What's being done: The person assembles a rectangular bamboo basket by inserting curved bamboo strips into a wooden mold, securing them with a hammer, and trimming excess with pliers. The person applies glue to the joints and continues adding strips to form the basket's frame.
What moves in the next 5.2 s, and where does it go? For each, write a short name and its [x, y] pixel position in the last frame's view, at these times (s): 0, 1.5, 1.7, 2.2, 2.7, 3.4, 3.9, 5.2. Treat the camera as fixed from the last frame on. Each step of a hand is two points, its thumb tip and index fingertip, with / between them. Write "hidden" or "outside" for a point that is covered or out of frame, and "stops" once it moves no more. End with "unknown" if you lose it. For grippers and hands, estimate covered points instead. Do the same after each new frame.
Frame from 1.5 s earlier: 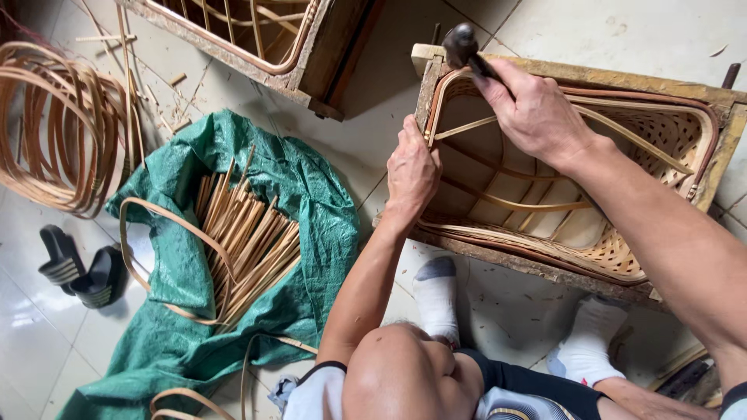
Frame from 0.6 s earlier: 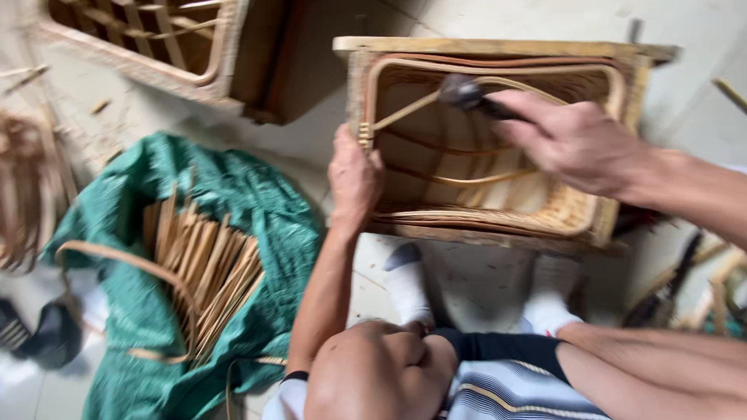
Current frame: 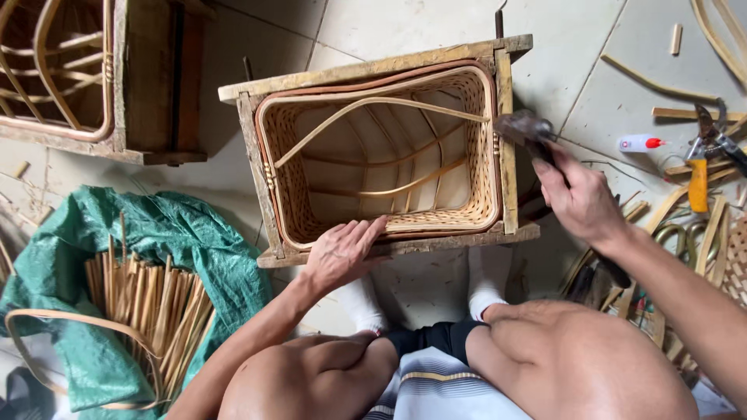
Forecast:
dark-handled hammer: [558, 177] [545, 277] stops
red and black pliers: [535, 203] [535, 203] [542, 218] [379, 174] [388, 160] [411, 143] [424, 145] [270, 198]
left hand: [385, 263]/[383, 217] [459, 83]/[439, 47] [470, 70]/[458, 42] [468, 73]/[453, 35] [469, 79]/[451, 27] [461, 72]/[452, 24] [464, 65]/[451, 45] [259, 201]/[248, 179]
right hand: [542, 169]/[537, 151] [543, 206]/[599, 186] [568, 206]/[594, 194] [482, 192]/[462, 173] [479, 170]/[461, 154] [490, 171]/[469, 162] [497, 160]/[481, 156] [342, 205]/[348, 199]

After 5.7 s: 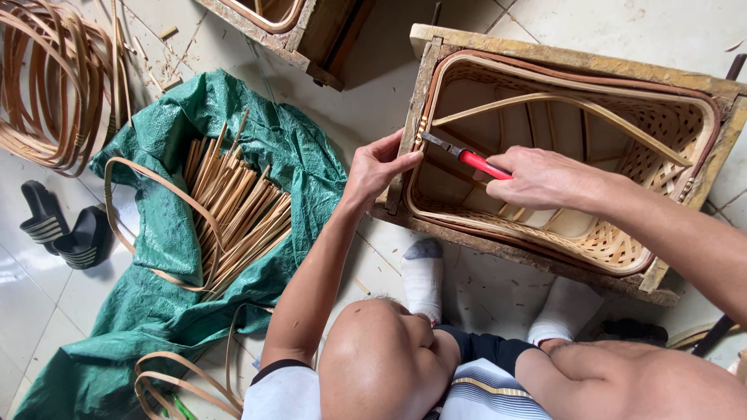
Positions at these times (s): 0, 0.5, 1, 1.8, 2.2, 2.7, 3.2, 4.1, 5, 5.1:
red and black pliers: [469, 159] [469, 156] [474, 160] [743, 276] [680, 259] stops
long curved bamboo strip: hidden hidden hidden hidden outside outside outside outside [548, 134] [547, 133]
left hand: [417, 154]/[410, 126] [421, 150]/[416, 124] [449, 112]/[415, 130] [432, 161]/[411, 140] [413, 160]/[396, 151] [404, 161]/[390, 153] [425, 161]/[400, 146] [406, 153]/[377, 121] [410, 152]/[393, 124] [410, 153]/[392, 125]
right hand: [494, 186]/[502, 190] [499, 188]/[506, 188] [494, 195]/[513, 199] [710, 281]/[717, 311] [699, 271]/[707, 278] outside [633, 357]/[626, 331] [618, 364]/[595, 336] [460, 129]/[443, 109] [462, 129]/[443, 107]

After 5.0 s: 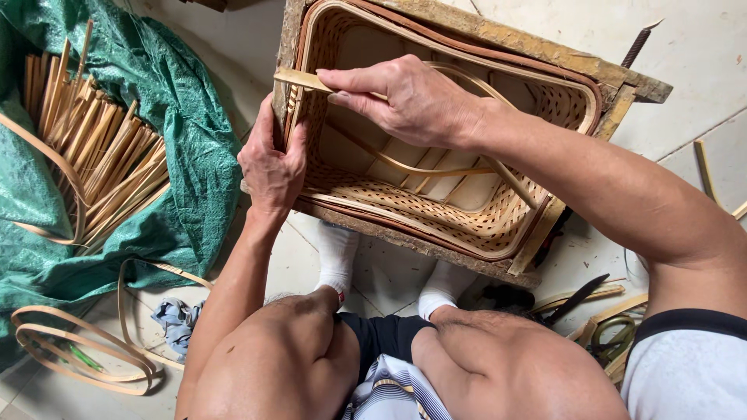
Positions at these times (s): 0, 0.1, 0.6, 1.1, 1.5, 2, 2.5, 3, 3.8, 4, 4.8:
long curved bamboo strip: [444, 114] [444, 113] [438, 122] [440, 131] [440, 112] [477, 114] stops
left hand: [300, 122]/[275, 86] [301, 122]/[275, 87] [296, 125]/[259, 84] [293, 130]/[295, 100] [296, 138]/[241, 84] [401, 254]/[420, 197] [405, 246]/[415, 216] [413, 250]/[421, 217] [424, 238]/[433, 208] [432, 244]/[442, 207] [436, 256]/[448, 227]
right hand: [342, 104]/[324, 77] [344, 104]/[324, 75] [340, 118]/[322, 97] [344, 129]/[330, 113] [355, 122]/[359, 98] [471, 278]/[482, 237] [462, 264]/[463, 229] [454, 264]/[462, 227] [496, 251]/[513, 217] [703, 209]/[708, 197] [494, 392]/[498, 359]

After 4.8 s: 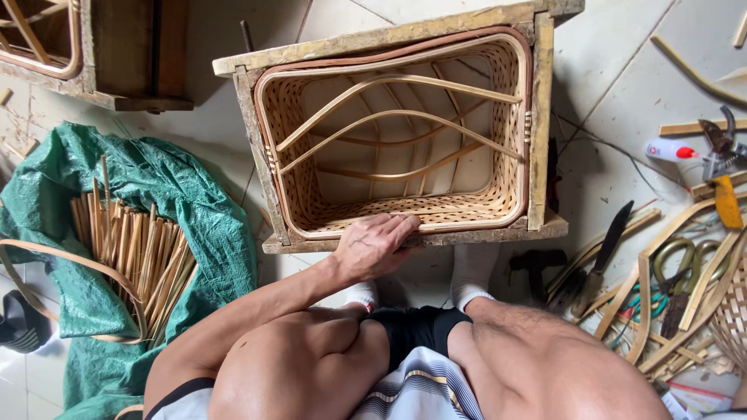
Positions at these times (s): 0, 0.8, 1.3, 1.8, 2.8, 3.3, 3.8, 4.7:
short curved greenish bamboo strip: [698, 79] [698, 79] [698, 79] [698, 79] [689, 65] [456, 128] [450, 133] [451, 136]
left hand: [417, 251]/[415, 220] [412, 255]/[410, 223] [464, 60]/[418, 17] [459, 57]/[416, 28] [421, 64]/[385, 6] [390, 259]/[389, 228] [396, 264]/[394, 226] [410, 58]/[371, 35]
right hand: [487, 365]/[487, 331] [510, 65]/[523, 26] [489, 62]/[493, 33] [480, 72]/[481, 51] outside [450, 67]/[460, 29] [441, 80]/[448, 43] [425, 80]/[425, 59]

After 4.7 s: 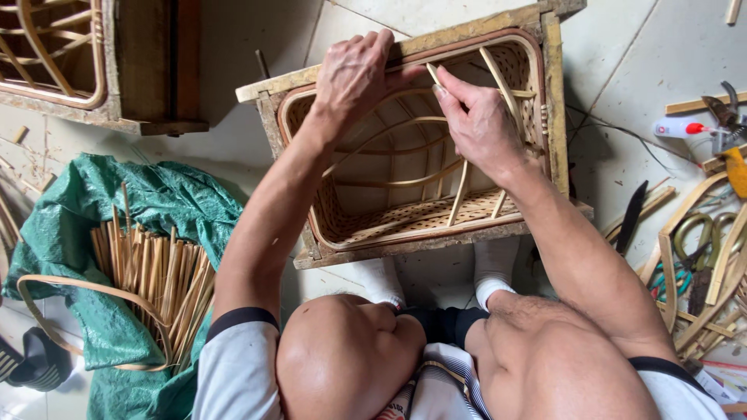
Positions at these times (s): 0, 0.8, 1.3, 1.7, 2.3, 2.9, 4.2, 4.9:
dark-handled hammer: hidden [563, 283] [617, 300] [545, 275] [557, 258] [440, 237] [518, 53] [559, 89]
short curved greenish bamboo strip: [467, 142] [453, 151] stops
left hand: [422, 70]/[382, 50] [384, 265]/[412, 242] [377, 276]/[403, 249] [378, 271]/[405, 246] [300, 252]/[298, 237] [276, 236]/[282, 222] [355, 25]/[338, 75] [363, 274]/[344, 237]
right hand: [441, 92]/[439, 70] [508, 372]/[511, 355] [535, 409]/[503, 366] [510, 301]/[494, 266] [537, 278]/[519, 249] [415, 270]/[395, 242] [465, 55]/[453, 48] [517, 71]/[511, 51]

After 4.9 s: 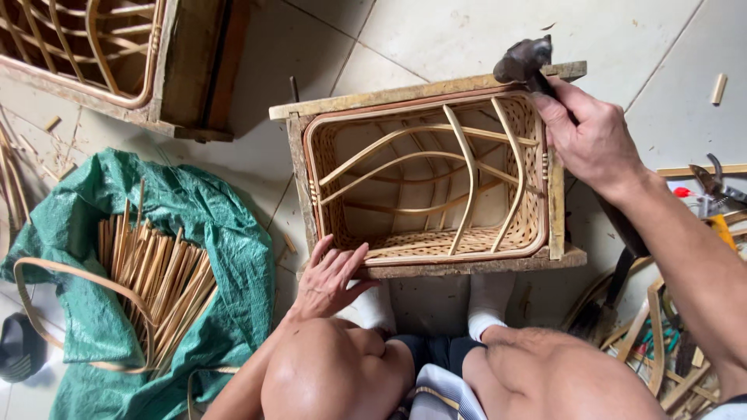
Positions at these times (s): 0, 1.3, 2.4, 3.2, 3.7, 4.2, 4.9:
dark-handled hammer: [572, 134] [543, 304] stops
short curved pale bamboo strip: hidden outside hidden [430, 153] [436, 159] [427, 170] [405, 174]
left hand: [376, 278]/[364, 238] [382, 305]/[407, 256] [401, 290]/[398, 240] [379, 282]/[376, 250] [355, 139]/[335, 100] [379, 107]/[359, 91] [340, 174]/[330, 135]
right hand: [547, 106]/[541, 90] [498, 362]/[498, 351] [673, 181]/[692, 154] [416, 115]/[420, 83] [422, 122]/[425, 96] [400, 128]/[399, 108] outside/[728, 92]

